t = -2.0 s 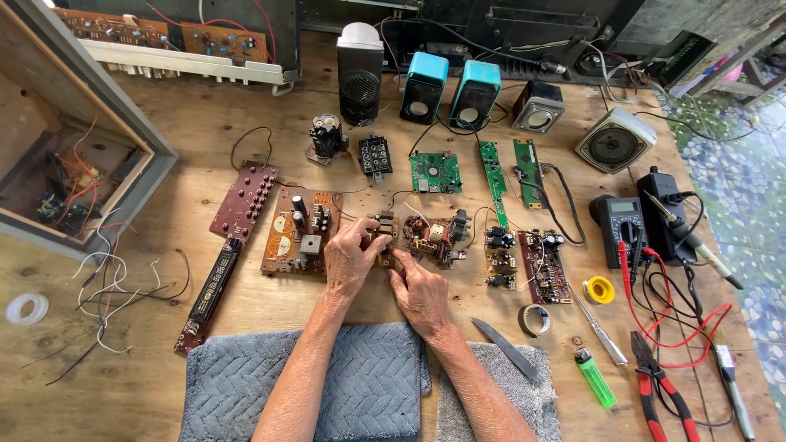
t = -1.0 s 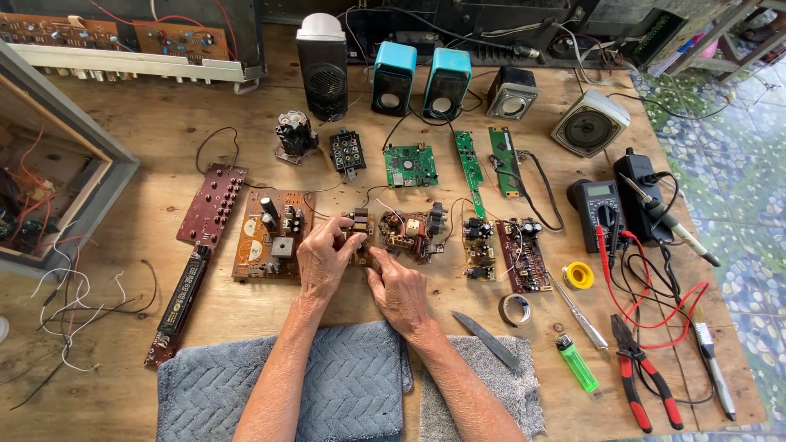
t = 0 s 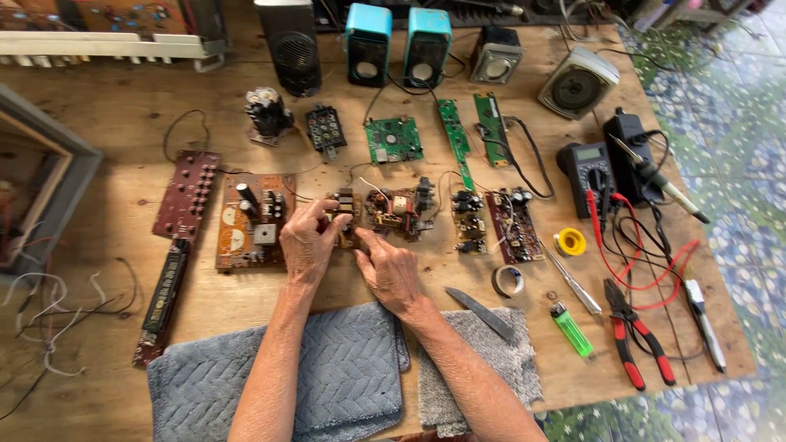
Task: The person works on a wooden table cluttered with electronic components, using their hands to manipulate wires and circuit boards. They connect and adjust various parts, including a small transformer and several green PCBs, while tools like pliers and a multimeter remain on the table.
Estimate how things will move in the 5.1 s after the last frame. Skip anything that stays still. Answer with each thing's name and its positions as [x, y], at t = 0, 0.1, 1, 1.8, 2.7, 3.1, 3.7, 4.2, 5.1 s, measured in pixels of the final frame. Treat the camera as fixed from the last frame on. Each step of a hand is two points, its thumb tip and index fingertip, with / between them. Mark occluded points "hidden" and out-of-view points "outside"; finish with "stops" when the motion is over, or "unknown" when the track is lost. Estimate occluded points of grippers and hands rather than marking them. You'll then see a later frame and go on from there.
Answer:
right hand: [357, 252]/[353, 231] [356, 252]/[353, 231] [355, 252]/[352, 232] [359, 252]/[356, 231] [540, 208]/[548, 197] [523, 197]/[525, 186] [519, 199]/[526, 187] [512, 198]/[514, 189] [483, 207]/[483, 195]

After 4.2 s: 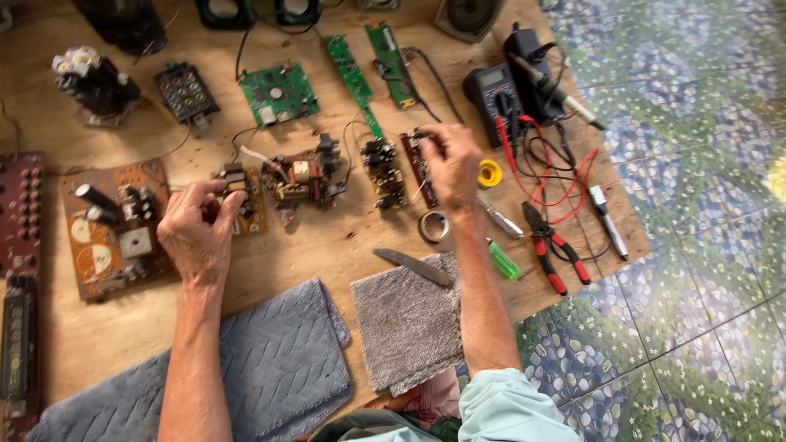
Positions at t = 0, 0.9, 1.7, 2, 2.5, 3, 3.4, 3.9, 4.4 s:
right hand: [421, 143]/[421, 133] [392, 159]/[390, 145] [343, 193]/[341, 179] [335, 198]/[338, 177] [320, 199]/[320, 181] [288, 199]/[286, 184] [298, 197]/[297, 192] [307, 207]/[299, 190] [266, 259]/[266, 251]

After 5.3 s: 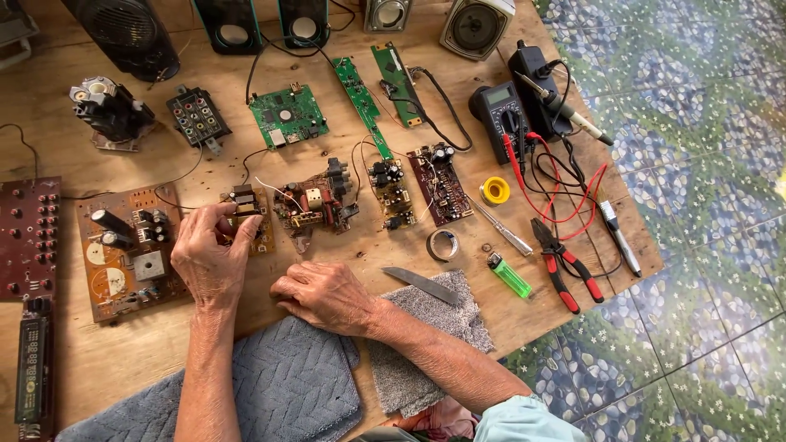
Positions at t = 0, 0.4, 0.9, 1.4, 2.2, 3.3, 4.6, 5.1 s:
right hand: [274, 300]/[280, 293] [278, 301]/[283, 292] [276, 302]/[282, 293] [275, 300]/[281, 293] [273, 303]/[279, 296] [416, 106]/[420, 91] [405, 117]/[411, 97] [411, 116]/[420, 96]

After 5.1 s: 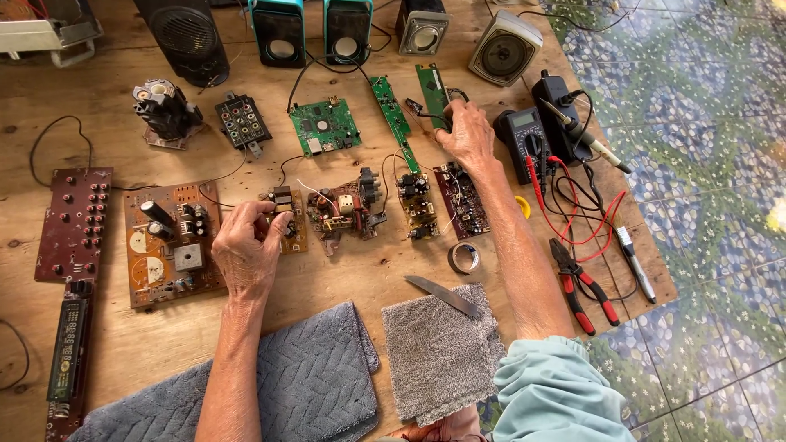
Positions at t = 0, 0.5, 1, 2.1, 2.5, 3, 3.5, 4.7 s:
right hand: [439, 134]/[448, 116] [436, 134]/[437, 132] [448, 131]/[453, 121] [468, 121]/[476, 111] [451, 125]/[455, 122] [427, 134]/[458, 134] [440, 131]/[457, 124] [452, 125]/[454, 116]

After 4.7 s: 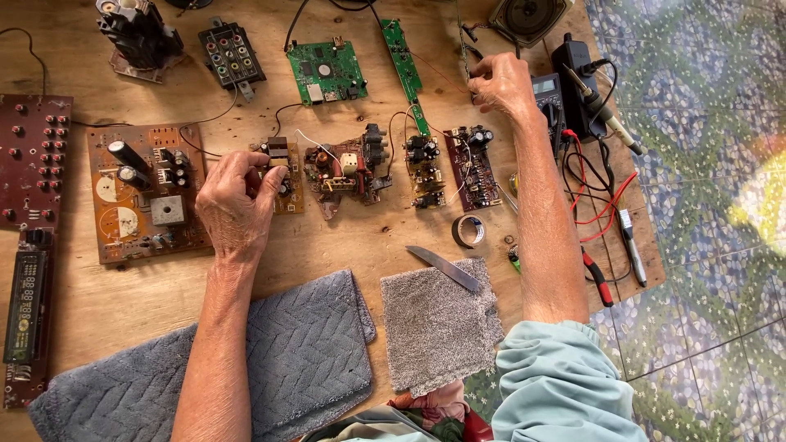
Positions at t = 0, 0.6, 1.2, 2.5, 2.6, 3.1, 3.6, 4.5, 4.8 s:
green rectangular circuit board with black cable: [464, 52] [459, 49] [468, 48] [446, 49] [444, 51] [444, 54] stops
right hand: [470, 85]/[472, 76] [473, 87]/[466, 86] [486, 84]/[474, 71] [456, 90]/[461, 85] [456, 94]/[463, 83] [455, 99]/[457, 89] [458, 71]/[458, 59] [318, 221]/[315, 219] [307, 250]/[306, 246]

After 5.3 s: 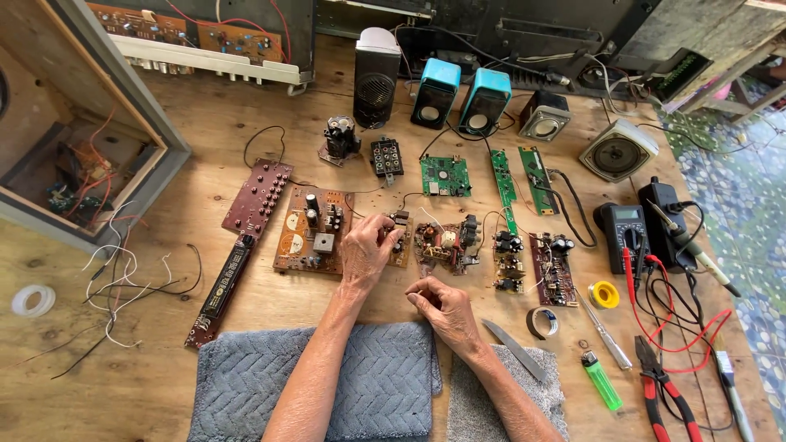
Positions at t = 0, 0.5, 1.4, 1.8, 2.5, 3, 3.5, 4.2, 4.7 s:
right hand: [407, 295]/[407, 292] [405, 294]/[405, 291] [408, 302]/[404, 297] [408, 301]/[407, 298] [408, 302]/[407, 299] [407, 303]/[407, 299] [408, 302]/[408, 296] [478, 378]/[427, 245] [443, 382]/[421, 243]

